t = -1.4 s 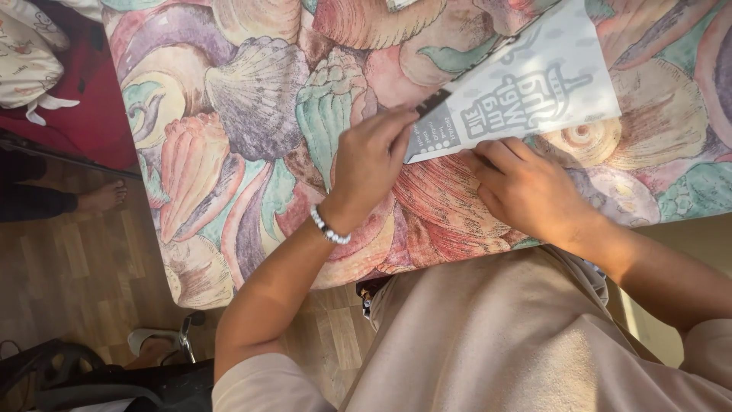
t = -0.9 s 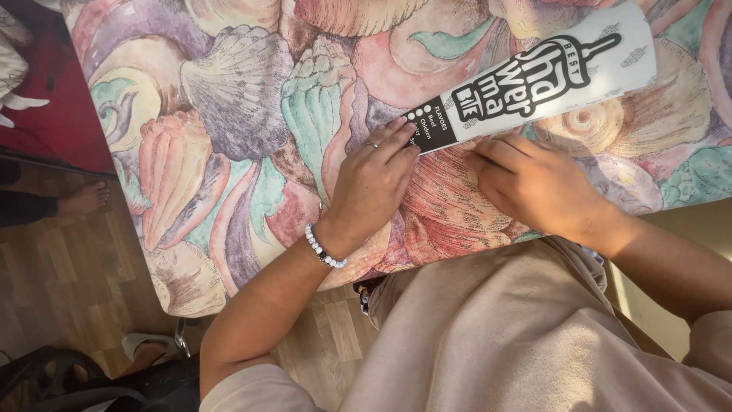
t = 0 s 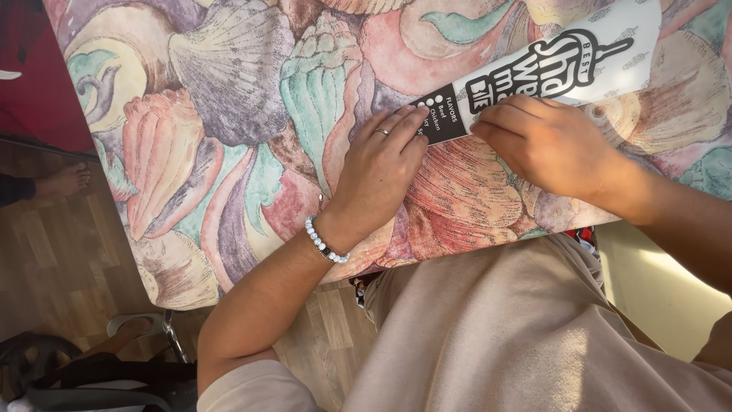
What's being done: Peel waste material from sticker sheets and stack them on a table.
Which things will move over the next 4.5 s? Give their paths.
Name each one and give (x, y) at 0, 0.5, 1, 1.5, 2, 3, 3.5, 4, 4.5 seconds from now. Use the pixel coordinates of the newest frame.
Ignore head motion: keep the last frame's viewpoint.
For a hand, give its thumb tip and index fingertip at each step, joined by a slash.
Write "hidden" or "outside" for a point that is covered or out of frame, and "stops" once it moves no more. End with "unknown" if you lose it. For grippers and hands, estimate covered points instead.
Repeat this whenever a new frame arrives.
left hand: (418, 146)/(422, 143) (411, 145)/(423, 138) (408, 148)/(423, 141) (417, 147)/(428, 135) (380, 120)/(394, 96) (429, 139)/(443, 124) (424, 139)/(434, 133) (430, 144)/(434, 141) (427, 144)/(438, 143)
right hand: (488, 136)/(475, 124) (517, 127)/(499, 122) (568, 112)/(545, 115) (532, 118)/(516, 116) (512, 124)/(504, 118) (510, 123)/(501, 121) (546, 112)/(533, 110) (556, 104)/(540, 105) (571, 113)/(555, 111)

